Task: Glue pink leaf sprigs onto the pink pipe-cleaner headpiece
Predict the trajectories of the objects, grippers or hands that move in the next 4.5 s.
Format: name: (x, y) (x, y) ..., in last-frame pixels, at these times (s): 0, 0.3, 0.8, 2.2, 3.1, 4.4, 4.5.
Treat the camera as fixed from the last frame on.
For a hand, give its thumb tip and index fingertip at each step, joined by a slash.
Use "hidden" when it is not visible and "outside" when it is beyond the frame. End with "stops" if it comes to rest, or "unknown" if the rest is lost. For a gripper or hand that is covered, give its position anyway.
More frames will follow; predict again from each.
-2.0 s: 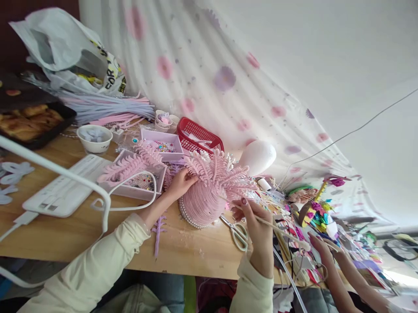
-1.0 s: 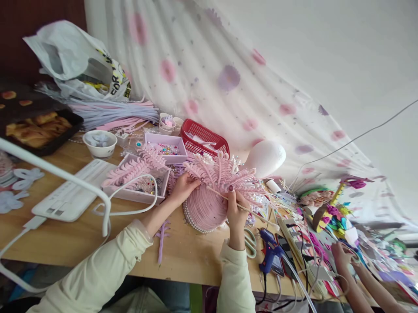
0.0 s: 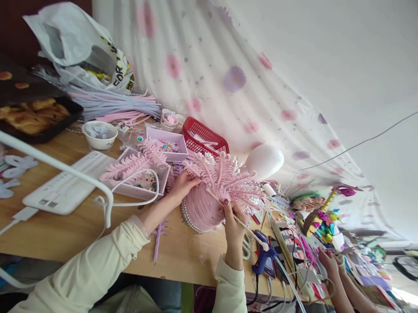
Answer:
wooden stick with glue-coated end: (238, 220) (247, 214) (237, 215) (241, 222) (240, 215) stops
right hand: (227, 201)/(221, 212) (236, 193)/(223, 202) (230, 194)/(219, 201) (231, 198)/(222, 204) (233, 191)/(219, 198) (239, 196)/(223, 203) (235, 192)/(220, 200)

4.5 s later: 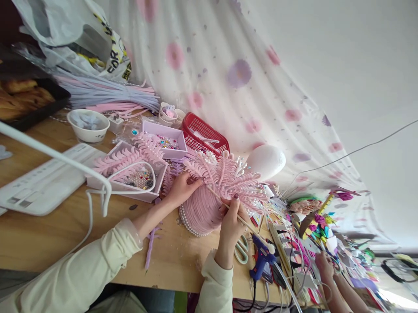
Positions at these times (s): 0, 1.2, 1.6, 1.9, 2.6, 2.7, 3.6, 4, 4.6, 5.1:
wooden stick with glue-coated end: (242, 220) (251, 236) (246, 220) (250, 218) (242, 209) (242, 210) (243, 211) stops
right hand: (237, 194)/(220, 202) (245, 210)/(228, 221) (242, 199)/(228, 213) (248, 200)/(233, 211) (240, 193)/(230, 206) (239, 193)/(230, 206) (243, 193)/(231, 207) (244, 195)/(229, 207) (239, 191)/(228, 206) (241, 194)/(228, 209)

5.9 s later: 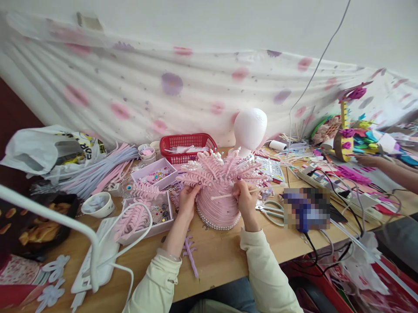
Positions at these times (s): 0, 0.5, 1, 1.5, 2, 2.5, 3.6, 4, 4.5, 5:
wooden stick with glue-coated end: (243, 193) (245, 191) (243, 191) (240, 182) (244, 197) (243, 225) (252, 222) (239, 220) stops
left hand: (202, 184)/(196, 189) (202, 184)/(195, 190) (202, 185)/(196, 190) (203, 186)/(197, 189) (202, 185)/(197, 189) (203, 185)/(199, 187) (216, 207)/(213, 192) (216, 207)/(213, 193) (217, 205)/(215, 197) (216, 210)/(215, 209)
right hand: (238, 177)/(233, 195) (239, 175)/(235, 194) (234, 176)/(232, 195) (229, 173)/(230, 188) (231, 181)/(228, 199) (225, 205)/(230, 220) (243, 213)/(237, 205) (232, 215)/(228, 207) stops

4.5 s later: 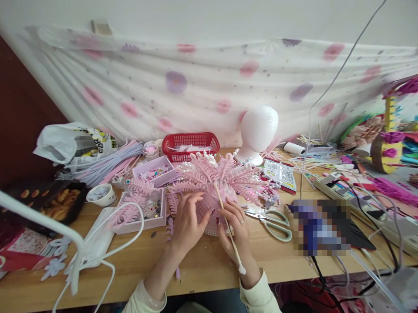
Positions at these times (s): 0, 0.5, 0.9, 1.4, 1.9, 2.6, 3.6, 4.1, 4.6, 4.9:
wooden stick with glue-coated end: (229, 228) (229, 228) (228, 227) (230, 230) (230, 229) (243, 242) (233, 191) (238, 198) stops
pink pipe-cleaner leaf sprig: (187, 187) (187, 187) (187, 187) (187, 187) (185, 185) (190, 179) (193, 181) (191, 180) stops
left hand: (206, 208)/(204, 199) (205, 213)/(204, 211) (187, 212)/(187, 214) (182, 201)/(179, 218) (193, 190)/(187, 186) (192, 185)/(179, 179) (193, 187)/(188, 198) stops
right hand: (223, 221)/(217, 213) (224, 220)/(217, 213) (224, 220)/(217, 214) (225, 220)/(218, 214) (225, 219)/(218, 213) (227, 216)/(224, 221) (211, 180)/(220, 196) (215, 181)/(222, 198) (223, 178)/(220, 194) (216, 180)/(221, 196)

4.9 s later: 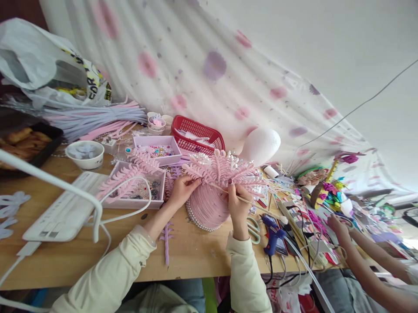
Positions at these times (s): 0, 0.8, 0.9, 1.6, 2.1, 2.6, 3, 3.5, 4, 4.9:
wooden stick with glue-coated end: (248, 202) (246, 192) (246, 191) (250, 192) (263, 210) (255, 228) (277, 276) (248, 238) (238, 233) (237, 233)
left hand: (202, 179)/(190, 189) (202, 181)/(188, 190) (201, 181)/(188, 191) (200, 181)/(192, 189) (199, 180)/(192, 185) (200, 180)/(194, 186) (199, 182)/(194, 194) (209, 203)/(211, 188) (210, 204)/(215, 197) (211, 202)/(213, 196)
right hand: (230, 182)/(226, 197) (229, 178)/(231, 193) (229, 178)/(231, 192) (231, 179)/(232, 193) (243, 186)/(236, 201) (225, 196)/(230, 217) (249, 228)/(236, 229) (232, 220)/(230, 209) (216, 219)/(223, 209) (217, 218)/(222, 210)

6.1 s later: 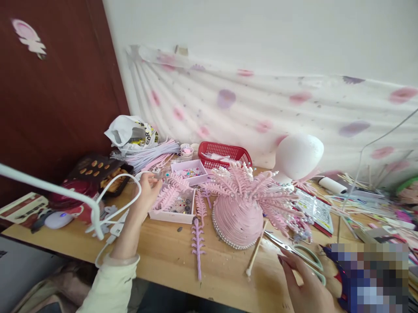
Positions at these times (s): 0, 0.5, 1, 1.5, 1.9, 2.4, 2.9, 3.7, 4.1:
pink pipe-cleaner leaf sprig: (178, 183) (178, 182) (182, 181) (222, 214) (225, 209) (232, 222) (244, 236) (237, 236) (223, 213)
left hand: (160, 181)/(156, 176) (171, 175)/(169, 171) (178, 169)/(174, 166) (215, 198)/(218, 192) (237, 233)/(230, 225) (236, 235)/(233, 235) (248, 244)/(247, 236) (240, 245)/(241, 246) (235, 224)/(231, 220)
right hand: (283, 259)/(280, 253) (286, 273)/(275, 257) (253, 260)/(249, 246) (234, 240)/(228, 250) (235, 239)/(226, 243) (244, 242)/(234, 252) (256, 247)/(245, 259) (242, 248)/(241, 264) (250, 253)/(238, 259)

